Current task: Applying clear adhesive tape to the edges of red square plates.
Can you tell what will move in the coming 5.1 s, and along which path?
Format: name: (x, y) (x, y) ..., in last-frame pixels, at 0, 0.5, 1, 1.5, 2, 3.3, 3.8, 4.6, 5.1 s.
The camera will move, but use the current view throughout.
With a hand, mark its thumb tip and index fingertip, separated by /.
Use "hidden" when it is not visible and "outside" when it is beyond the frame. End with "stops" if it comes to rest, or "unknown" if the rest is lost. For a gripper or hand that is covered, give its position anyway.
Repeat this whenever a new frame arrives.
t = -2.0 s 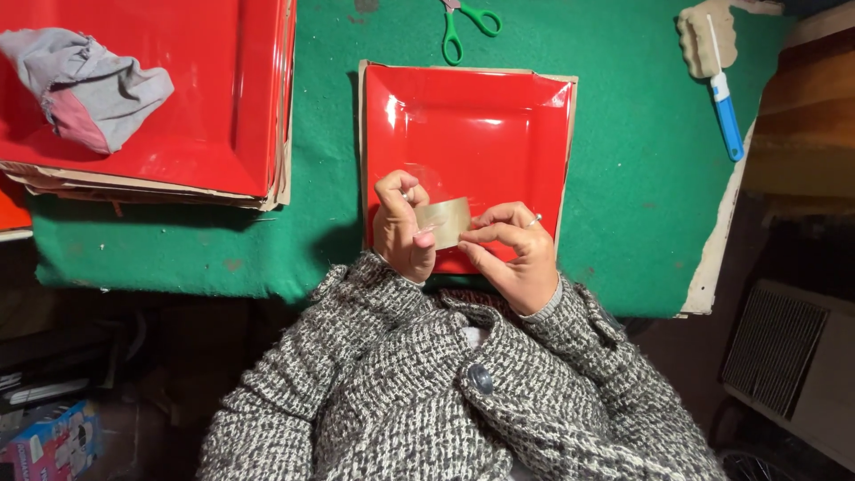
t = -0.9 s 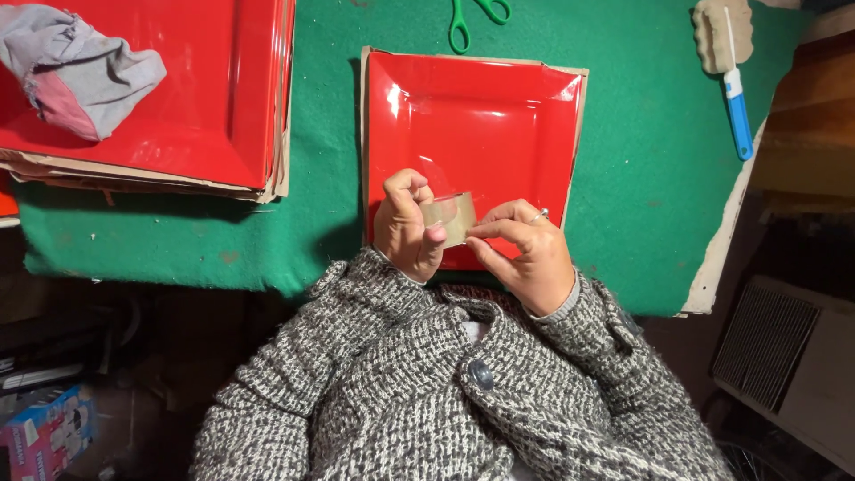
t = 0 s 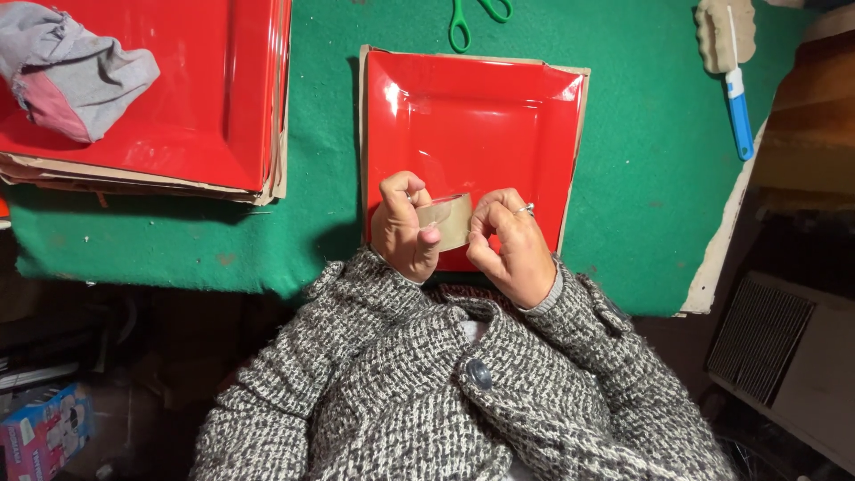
roll of clear tape: (445, 220) (450, 224) (448, 223) (446, 223) (448, 227) (441, 232) (448, 232) (438, 237) (438, 236)
left hand: (439, 233)/(417, 185) (440, 231)/(417, 184) (442, 236)/(416, 189) (443, 237)/(419, 189) (438, 239)/(418, 197) (440, 262)/(418, 195) (438, 256)/(419, 194) (411, 213)/(448, 167) (414, 209)/(445, 163)
right hand: (473, 237)/(481, 231) (486, 229)/(487, 231) (479, 239)/(485, 221) (462, 229)/(478, 220) (482, 220)/(481, 225) (463, 222)/(459, 208) (472, 204)/(468, 200) (476, 254)/(473, 217) (474, 255)/(465, 219)

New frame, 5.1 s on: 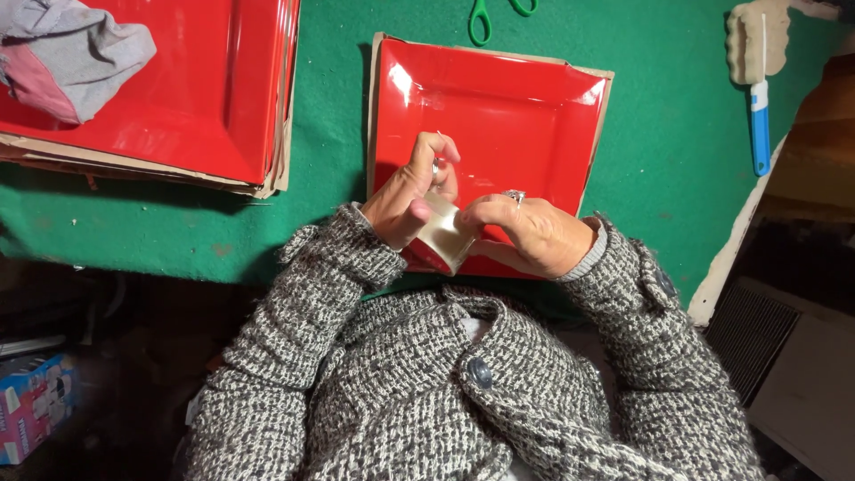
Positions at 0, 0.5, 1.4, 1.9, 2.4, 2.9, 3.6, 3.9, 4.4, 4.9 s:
roll of clear tape: (442, 235) (438, 231) (443, 237) (442, 236) (445, 234) (443, 228) outside outside outside outside
strip of clear tape: hidden hidden hidden hidden hidden hidden (328, 169) (341, 123) (418, 166) (487, 227)
left hand: (420, 207)/(452, 160) (407, 196)/(438, 152) (437, 214)/(448, 163) (433, 214)/(444, 164) (428, 216)/(442, 165) (419, 211)/(436, 155) (307, 182)/(305, 109) (351, 163)/(306, 112) (399, 191)/(342, 133) (474, 234)/(429, 161)
right hand: (477, 255)/(470, 219) (481, 246)/(472, 208) (479, 247)/(476, 224) (478, 248)/(476, 226) (483, 244)/(472, 211) (468, 262)/(480, 195) (442, 5)/outside outside (480, 162)/(491, 18) (509, 220)/(546, 138)

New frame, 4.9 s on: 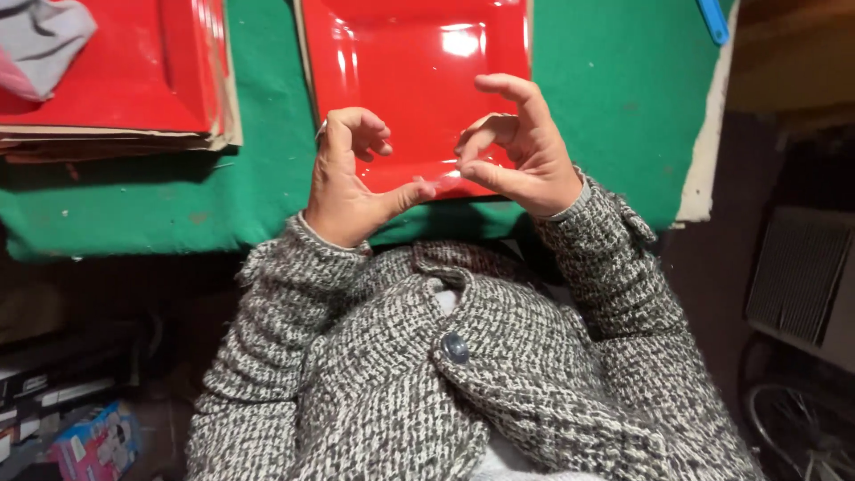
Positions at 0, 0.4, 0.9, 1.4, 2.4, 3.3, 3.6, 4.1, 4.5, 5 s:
red square plate with cardboard backing: (421, 87) (433, 85) (437, 87) (435, 70) (481, 71) (496, 62) stops
strip of clear tape: (445, 180) (611, 110) (547, 140) (560, 145) (787, 56) outside (756, 71) (693, 102) (629, 168) (628, 166)
left hand: (432, 189)/(374, 126) (426, 202)/(403, 162) (459, 209)/(453, 185) (432, 175)/(435, 170) (439, 75)/(461, 48) (601, 62)/(542, 27) (603, 43)/(547, 3) (616, 24)/(543, 14) (616, 26)/(549, 21) (610, 30)/(549, 21)
right hand: (467, 170)/(483, 77) (622, 127)/(663, 76) (573, 157)/(588, 129) (566, 159)/(549, 137) (805, 86)/(645, 53) (788, 27)/(673, 16) (778, 104)/outside (714, 125)/(783, 109) (635, 158)/(755, 119) (642, 146)/(742, 97)

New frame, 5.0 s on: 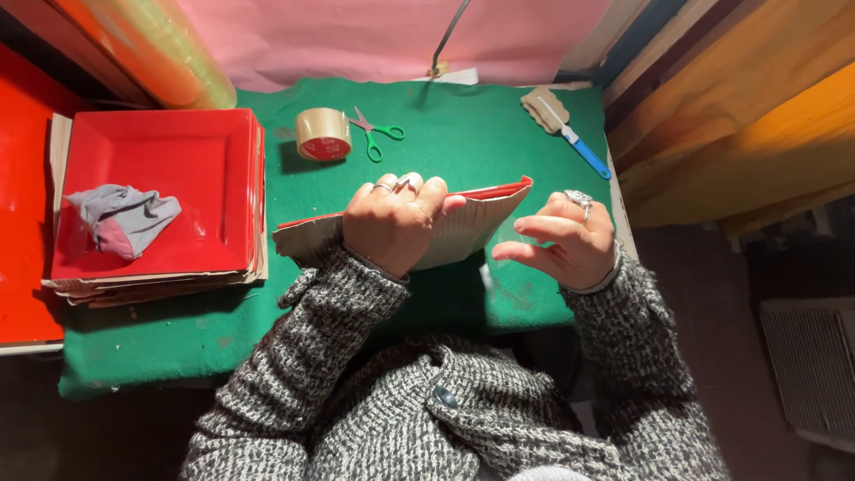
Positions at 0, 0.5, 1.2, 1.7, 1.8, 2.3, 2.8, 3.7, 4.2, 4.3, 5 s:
strip of clear tape: (490, 267) (489, 261) (489, 264) (476, 239) (476, 237) (474, 219) (481, 208) (489, 205) (494, 205) (494, 205) (496, 196)
left hand: (458, 200)/(425, 201) (462, 203)/(428, 205) (463, 202)/(424, 208) (460, 203)/(425, 208) (460, 202)/(424, 208) (460, 206)/(423, 209) (475, 231)/(424, 212) (481, 229)/(422, 214) (475, 224)/(424, 217) (474, 223)/(423, 217) (485, 226)/(424, 211)
right hand: (499, 256)/(526, 219) (510, 250)/(505, 234) (531, 285)/(507, 230) (482, 248)/(509, 193) (482, 253)/(521, 189) (480, 222)/(513, 171) (479, 216)/(507, 172) (484, 237)/(524, 140) (487, 220)/(498, 197) stops

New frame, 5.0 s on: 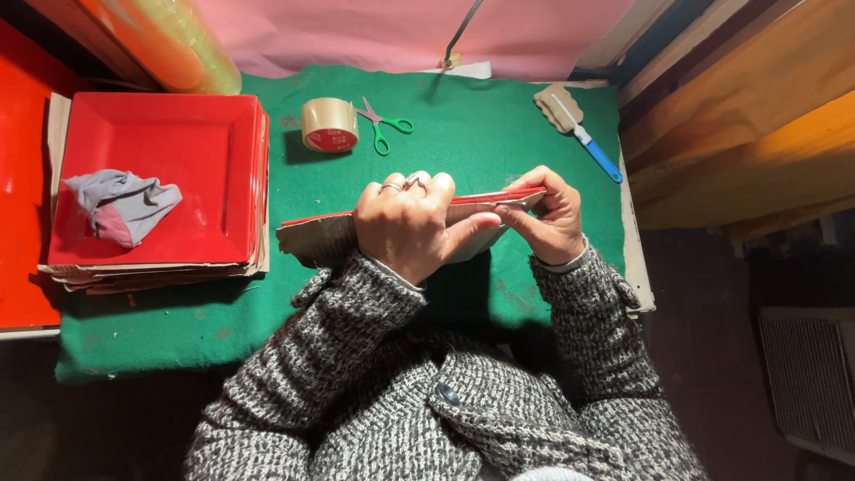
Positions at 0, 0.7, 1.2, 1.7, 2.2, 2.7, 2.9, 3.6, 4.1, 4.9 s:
left hand: (498, 222)/(436, 205) (490, 205)/(433, 209) (490, 201)/(436, 204) (491, 208)/(436, 211) (489, 211)/(430, 212) (489, 237)/(436, 213) (487, 225)/(435, 219) stops
right hand: (501, 211)/(512, 193) (485, 230)/(524, 146) (471, 265)/(495, 189) (493, 239)/(515, 153) (500, 242)/(505, 179) (498, 227)/(507, 204) (496, 223)/(505, 210) (508, 207)/(512, 214) (514, 203)/(518, 220) (554, 198)/(576, 184)

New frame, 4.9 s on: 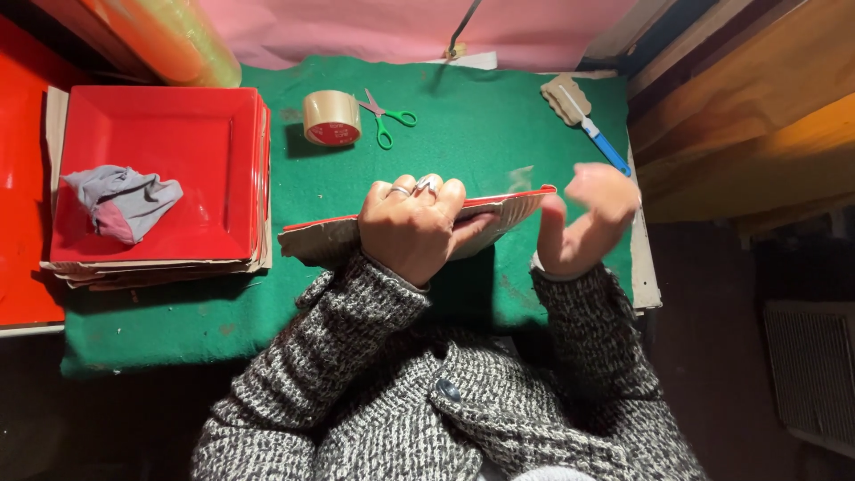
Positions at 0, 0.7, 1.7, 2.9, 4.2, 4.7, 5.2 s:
red square plate with cardboard backing: (418, 223) (416, 221) (416, 224) (406, 227) (422, 227) (427, 258) (430, 290)
left hand: (488, 213)/(443, 211) (481, 212)/(441, 207) (493, 215)/(443, 207) (414, 226)/(379, 202) (424, 212)/(372, 228) (253, 250)/(290, 235) (345, 275)/(352, 248)
right hand: (562, 189)/(585, 174) (493, 223)/(490, 199) (463, 180)/(506, 199) (454, 176)/(487, 200) (437, 199)/(487, 205) (529, 224)/(557, 170) (502, 255)/(489, 237)

